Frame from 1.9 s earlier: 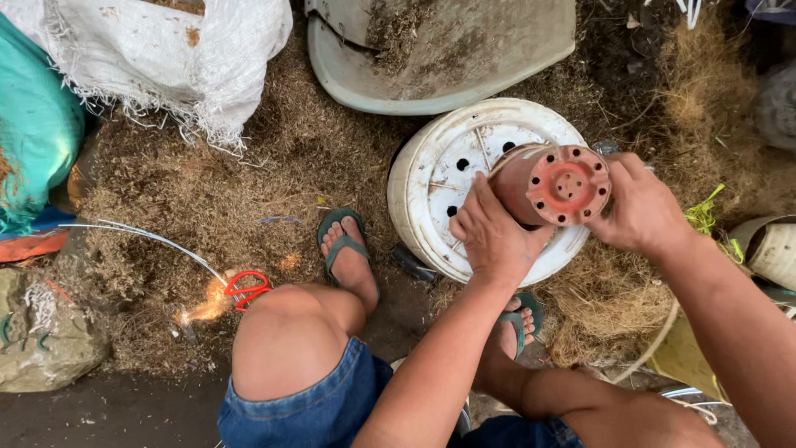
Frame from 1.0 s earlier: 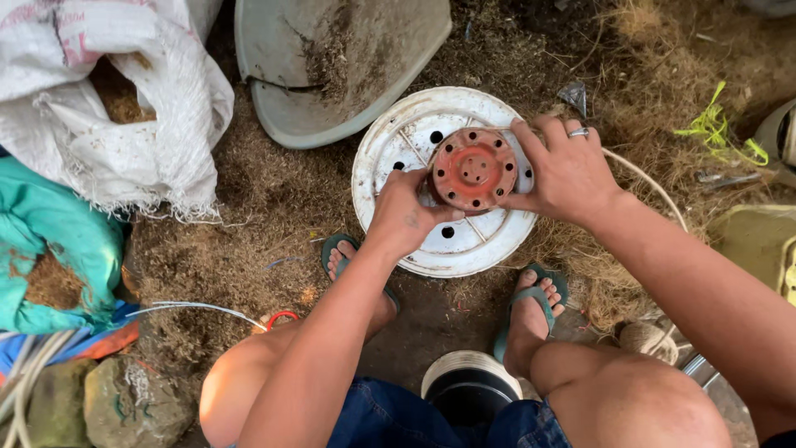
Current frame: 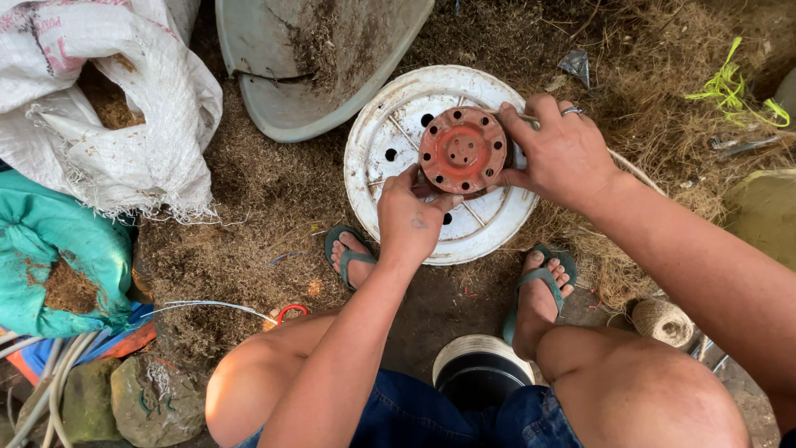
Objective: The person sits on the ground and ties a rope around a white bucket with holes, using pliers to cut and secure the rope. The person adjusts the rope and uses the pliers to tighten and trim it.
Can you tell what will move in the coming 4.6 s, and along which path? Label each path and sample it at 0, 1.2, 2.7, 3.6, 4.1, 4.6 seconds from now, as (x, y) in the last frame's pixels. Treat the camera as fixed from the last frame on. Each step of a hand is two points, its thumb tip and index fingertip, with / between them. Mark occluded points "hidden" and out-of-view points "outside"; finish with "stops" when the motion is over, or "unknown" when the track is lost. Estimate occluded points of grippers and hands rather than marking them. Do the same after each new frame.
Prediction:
small red plastic flower pot: (463, 152) (471, 161) (471, 166) (470, 168) (463, 162) (466, 151)
stiff beige rope: (637, 172) (696, 175) (660, 188) (637, 204) (484, 118) (579, 129)
left hand: (453, 200)/(419, 171) (436, 155)/(450, 174) (430, 165)/(430, 182) (428, 168)/(433, 184) (424, 178)/(449, 197) (426, 167)/(452, 174)
right hand: (498, 184)/(504, 106) (521, 182)/(507, 114) (522, 173)/(531, 124) (507, 204)/(520, 133) (510, 189)/(507, 119) (509, 175)/(519, 113)

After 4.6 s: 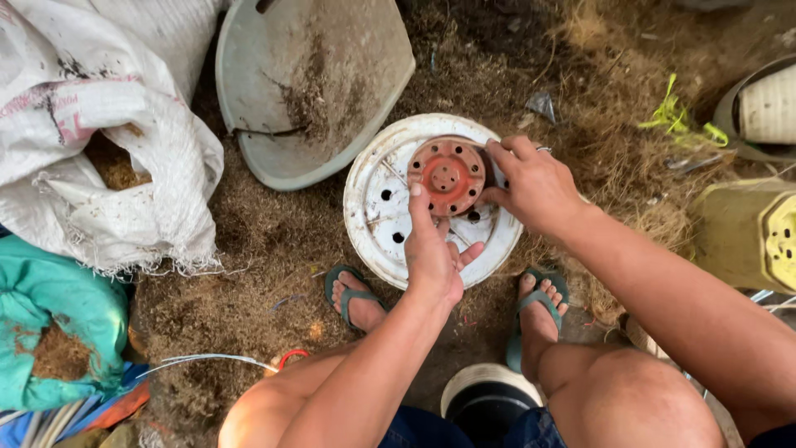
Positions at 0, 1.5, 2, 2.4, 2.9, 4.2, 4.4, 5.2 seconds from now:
small red plastic flower pot: (446, 177) (462, 181) (463, 182) (457, 192) (447, 191) (446, 194) (446, 195) (461, 200)
stiff beige rope: (542, 151) (593, 183) (593, 185) (600, 195) (604, 200) (462, 156) (489, 179) (623, 293)
left hand: (411, 192)/(436, 199) (433, 205)/(455, 210) (450, 190)/(418, 166) (466, 183)/(414, 154) (442, 172)/(426, 164) (425, 253)/(390, 182) (431, 247)/(402, 184) (432, 247)/(407, 187)
right hand: (487, 195)/(489, 141) (468, 237)/(481, 142) (473, 235)/(483, 143) (468, 235)/(480, 145) (469, 238)/(482, 148) (485, 225)/(478, 158) (486, 225)/(482, 161) (499, 204)/(488, 166)

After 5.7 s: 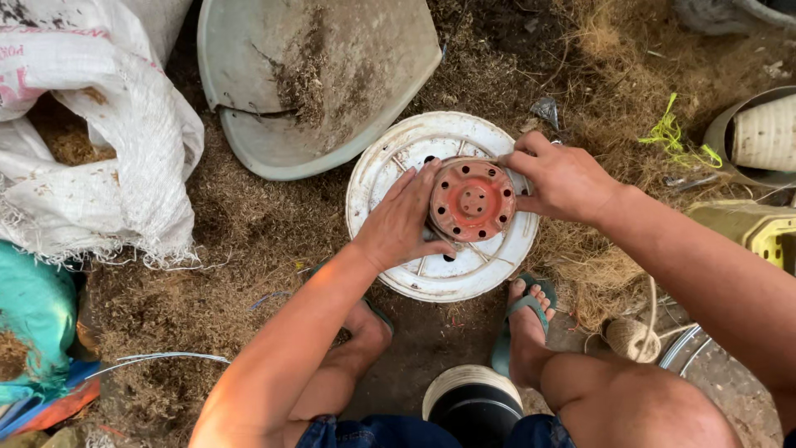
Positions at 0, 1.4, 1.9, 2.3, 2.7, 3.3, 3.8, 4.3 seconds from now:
small red plastic flower pot: (471, 199) (459, 189) (482, 193) (520, 191) (505, 172) (495, 151) (487, 134) (487, 134)
stiff beige rope: (652, 299) (620, 202) (613, 200) (514, 132) (508, 234) outside (781, 253) (709, 302)
left hand: (454, 259)/(431, 164) (453, 249)/(418, 170) (432, 191)/(431, 178) (435, 164)/(438, 163) (471, 179)/(477, 171) outside/(791, 194) (619, 218)/(616, 213) (593, 196)/(599, 184)
right hand: (516, 208)/(504, 161) (496, 230)/(501, 159) (483, 239)/(504, 149) (505, 238)/(549, 158) (509, 236)/(568, 159) (625, 409)/(628, 408) (691, 376)/(688, 371) outside

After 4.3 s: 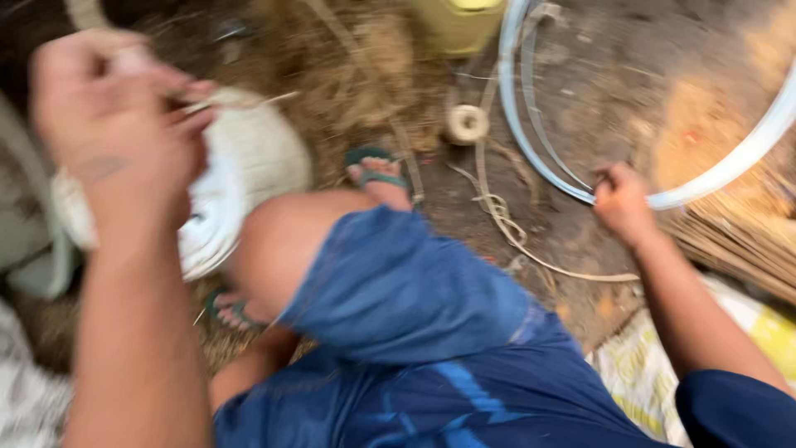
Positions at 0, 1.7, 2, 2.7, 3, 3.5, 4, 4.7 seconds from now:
stiff beige rope: (354, 56) (273, 60) (249, 65) (213, 159) (184, 187) (168, 203) (163, 203) (170, 193)
metal pliers: hidden hidden hidden (307, 302) (299, 296) (291, 301) (288, 298) (293, 282)
left hand: (134, 65)/(132, 53) (141, 248)/(158, 220) (122, 267)/(146, 236) (136, 294)/(158, 267) (139, 296)/(166, 271) (126, 295)/(155, 262) (124, 298)/(161, 263) (130, 297)/(171, 262)

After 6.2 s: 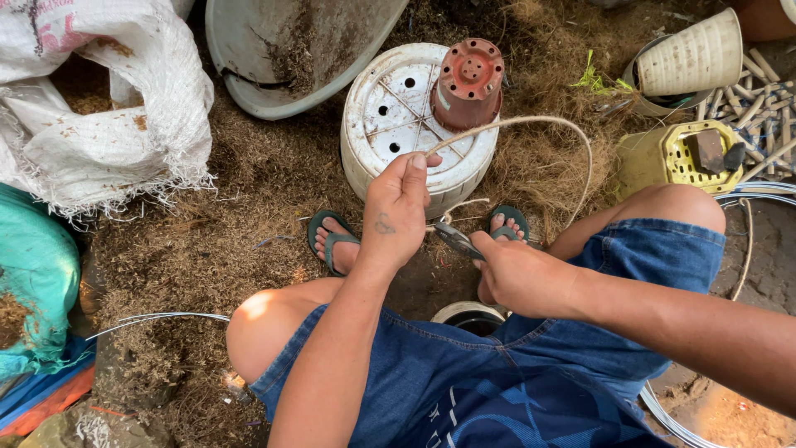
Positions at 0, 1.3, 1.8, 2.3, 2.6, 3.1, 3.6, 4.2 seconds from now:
stiff beige rope: (541, 118) (561, 118) (551, 121) (558, 118) (637, 116) (615, 99) (530, 55) (532, 61)
metal pliers: (460, 243) (464, 247) (457, 247) outside (724, 190) (757, 190) hidden hidden
left hand: (419, 160)/(440, 165) (407, 159)/(431, 164) (401, 165)/(421, 170) (399, 139)/(420, 140) (480, 123)/(498, 130) (520, 99)/(540, 110) (417, 115)/(416, 103) (442, 143)/(423, 113)
right hand: (480, 268)/(484, 257) (468, 273)/(449, 241) (474, 280)/(452, 237) outside/(769, 238) (698, 202)/(710, 196) (652, 152)/(643, 142) (599, 66)/(595, 64) (599, 78)/(597, 73)

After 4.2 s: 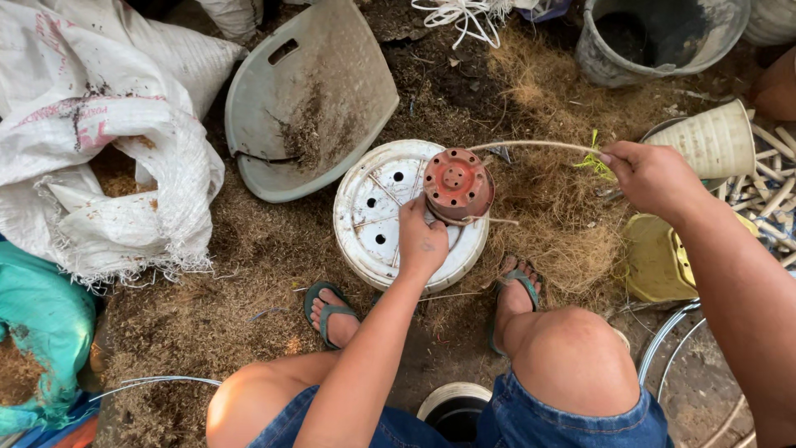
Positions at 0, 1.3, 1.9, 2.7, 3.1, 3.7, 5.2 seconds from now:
small red plastic flower pot: (456, 184) (440, 221) (439, 231) (469, 243) (459, 242) (430, 239) (419, 199)
stiff beige rope: (529, 143) (517, 174) (603, 200) (459, 205) (449, 204) (436, 200) (430, 168)
left hand: (436, 220)/(420, 189) (450, 267)/(409, 196) (452, 266)/(425, 210) (462, 269)/(406, 214) (453, 261)/(404, 217) (444, 267)/(406, 223) (452, 229)/(387, 208)
right hand: (602, 161)/(602, 153) (565, 183)/(561, 179) (490, 216)/(477, 182) (515, 233)/(489, 197) (499, 233)/(478, 197) (469, 231)/(463, 197) (454, 216)/(452, 167)

